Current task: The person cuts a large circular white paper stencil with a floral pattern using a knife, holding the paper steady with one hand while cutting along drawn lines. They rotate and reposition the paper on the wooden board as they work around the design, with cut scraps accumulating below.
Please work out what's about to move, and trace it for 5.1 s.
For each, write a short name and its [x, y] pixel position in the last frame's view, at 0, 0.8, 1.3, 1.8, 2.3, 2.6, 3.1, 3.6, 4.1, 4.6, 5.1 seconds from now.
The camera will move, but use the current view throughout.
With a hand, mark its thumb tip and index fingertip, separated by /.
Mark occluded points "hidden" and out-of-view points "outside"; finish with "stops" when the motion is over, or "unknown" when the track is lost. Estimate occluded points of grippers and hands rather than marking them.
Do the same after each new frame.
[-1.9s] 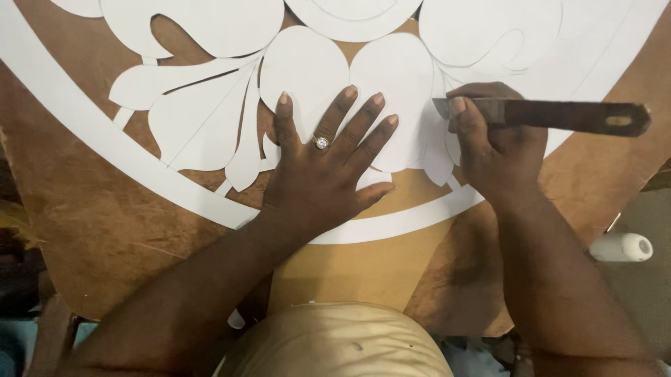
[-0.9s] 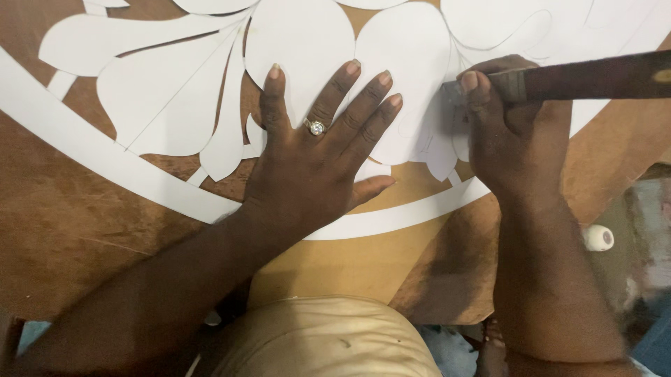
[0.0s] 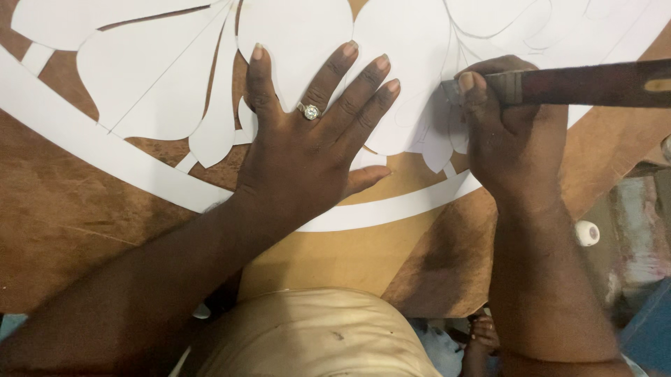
knife with dark red handle: [561, 86] [565, 100] [567, 107] [564, 114] [556, 127] [551, 133] [544, 142] [531, 147] [542, 127] [537, 127] [546, 107]
left hand: [385, 180]/[385, 93] [389, 176]/[384, 92] [389, 175]/[384, 91] [390, 172]/[385, 87] [390, 171]/[386, 84] [391, 171]/[385, 84] [391, 170]/[386, 84] [390, 170]/[385, 83] [387, 167]/[385, 82] [390, 172]/[402, 102] [394, 173]/[405, 100]
right hand: [464, 75]/[461, 89] [467, 86]/[463, 102] [469, 90]/[463, 100] [471, 98]/[460, 108] [467, 111]/[455, 121] [463, 117]/[452, 124] [458, 128]/[449, 134] [450, 132]/[446, 139] [458, 109]/[451, 117] [453, 106]/[446, 116] [447, 98]/[446, 117]

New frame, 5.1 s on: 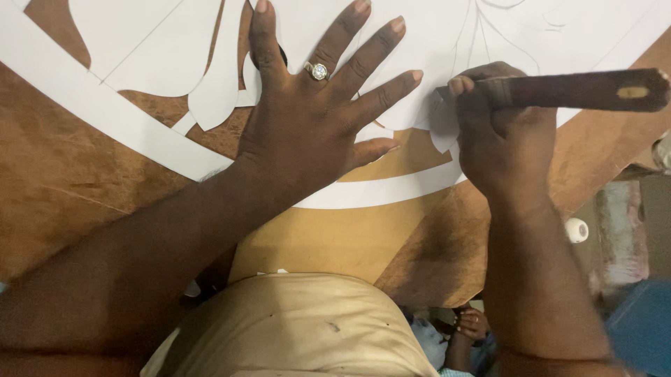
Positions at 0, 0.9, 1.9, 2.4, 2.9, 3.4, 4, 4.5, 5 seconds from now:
knife with dark red handle: [554, 91] [554, 109] [536, 135] [528, 139] [561, 145] [594, 142] [619, 130] [594, 212] [454, 249]
large circular white floral paper stencil: [383, 13] [377, 17] [380, 19] [382, 7] outside outside outside outside [536, 72]
left hand: [397, 152]/[413, 78] [396, 152]/[408, 76] [395, 149]/[399, 79] [397, 150]/[405, 75] [389, 149]/[408, 73] [355, 171]/[381, 110] [368, 177]/[395, 124] [350, 163]/[384, 119] [355, 42]/outside
right hand: [455, 78]/[452, 98] [461, 90]/[456, 102] [457, 110]/[443, 120] [455, 112]/[438, 122] [501, 110]/[489, 108] [566, 110]/[529, 127] [594, 111]/[592, 117] [543, 187]/[551, 167] [420, 256]/[416, 249]

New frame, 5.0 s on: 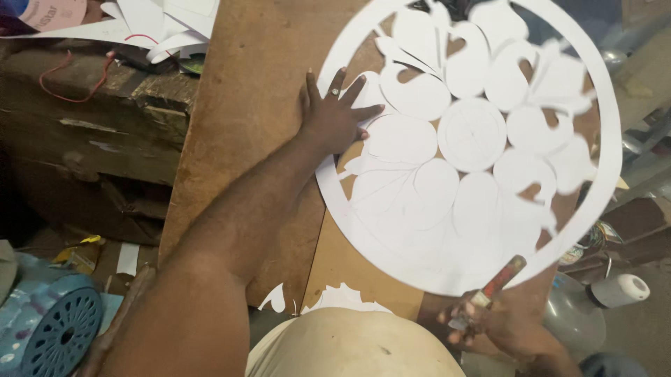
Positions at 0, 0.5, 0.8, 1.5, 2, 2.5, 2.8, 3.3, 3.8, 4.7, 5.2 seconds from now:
knife with dark red handle: [490, 290] [486, 219] [475, 174] [458, 126] [456, 127] [452, 128] [454, 131] [456, 136] [457, 141] [457, 150] [457, 155]
large circular white floral paper stencil: [472, 135] [461, 190] [437, 164] [437, 200] [434, 200] [430, 200] [429, 201] [425, 205] [419, 204] [413, 207] [411, 206]
left hand: [372, 137]/[387, 105] [388, 122]/[398, 91] [379, 153]/[380, 120] [384, 192]/[378, 157] stops
right hand: [459, 300]/[457, 299] [444, 222]/[436, 223] [432, 172]/[428, 174] [413, 139]/[417, 149] [409, 137]/[415, 149] [411, 139]/[412, 148] [412, 140]/[414, 149] [414, 143]/[413, 154] [413, 147]/[410, 157] [410, 156]/[406, 165] [411, 160]/[410, 170]

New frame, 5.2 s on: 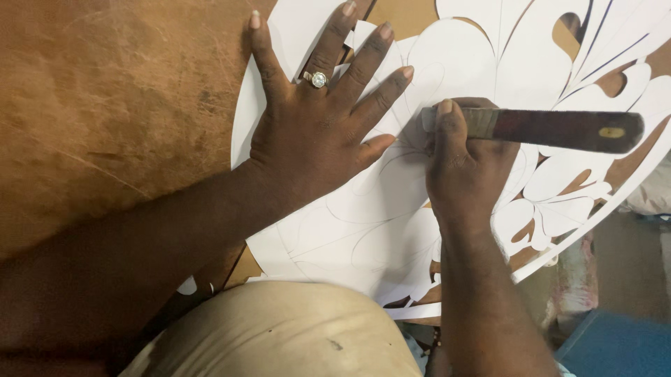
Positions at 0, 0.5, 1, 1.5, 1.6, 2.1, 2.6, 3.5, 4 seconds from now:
knife with dark red handle: [532, 127] [526, 132] [509, 144] [548, 189] [557, 207] [595, 257] [531, 111] [539, 109] [544, 112]
large circular white floral paper stencil: [424, 183] [425, 183] [425, 184] [513, 144] [486, 177] [494, 179] [514, 179] [515, 169] [514, 169]
left hand: [389, 149]/[398, 78] [390, 149]/[399, 77] [391, 147]/[400, 74] [390, 150]/[407, 94] [386, 156]/[410, 107] [392, 140]/[406, 66] [390, 146]/[400, 68] [400, 160]/[405, 81] [404, 164]/[407, 83]
right hand: [449, 105]/[437, 118] [441, 112]/[433, 122] [432, 120]/[429, 127] [491, 155]/[483, 147] [510, 172]/[498, 164] [565, 223]/[553, 214] [463, 81]/[451, 84] [464, 77]/[449, 81] [462, 80]/[447, 86]

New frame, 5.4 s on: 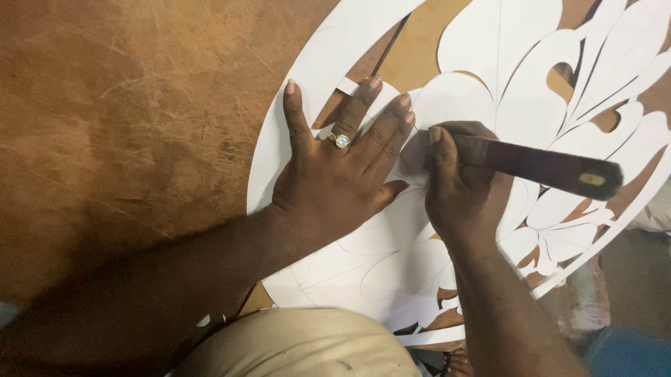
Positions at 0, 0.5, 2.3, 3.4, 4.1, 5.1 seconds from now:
knife with dark red handle: [521, 160] [559, 231] outside [537, 255] [542, 253] [539, 259]
large circular white floral paper stencil: [516, 199] [490, 210] [537, 38] [540, 34] [535, 38] [541, 43]
left hand: [403, 196]/[405, 119] [393, 180]/[405, 115] [394, 223]/[415, 164] [401, 215]/[416, 150] [403, 218]/[420, 160] [402, 216]/[418, 151]
right hand: [437, 130]/[433, 132] [517, 205]/[515, 197] outside [528, 229]/[507, 222] [523, 235]/[502, 226] [517, 236]/[499, 233]

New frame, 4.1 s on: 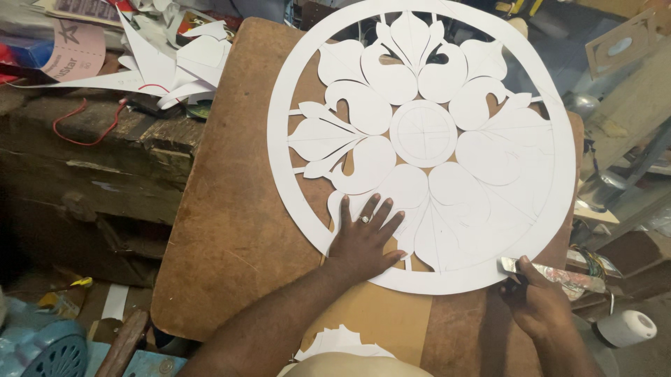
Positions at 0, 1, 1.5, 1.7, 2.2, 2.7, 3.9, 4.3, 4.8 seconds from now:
knife with dark red handle: [556, 275] [556, 282] [556, 285] [562, 283] [594, 282] [473, 233] [460, 227] stops
large circular white floral paper stencil: [423, 134] [426, 135] [430, 139] [431, 139] [428, 139] [428, 147] [429, 151] stops
left hand: [402, 254]/[399, 213] [402, 253]/[395, 208] [403, 259]/[399, 213] [404, 256]/[403, 213] [409, 259]/[407, 216] [405, 252]/[396, 217] [402, 244]/[390, 212] stops
right hand: [526, 262]/[513, 264] [524, 266]/[511, 270] [526, 269]/[514, 274] [530, 267]/[518, 270] [532, 271]/[548, 256] [435, 224]/[433, 226] [425, 220]/[421, 222] stops

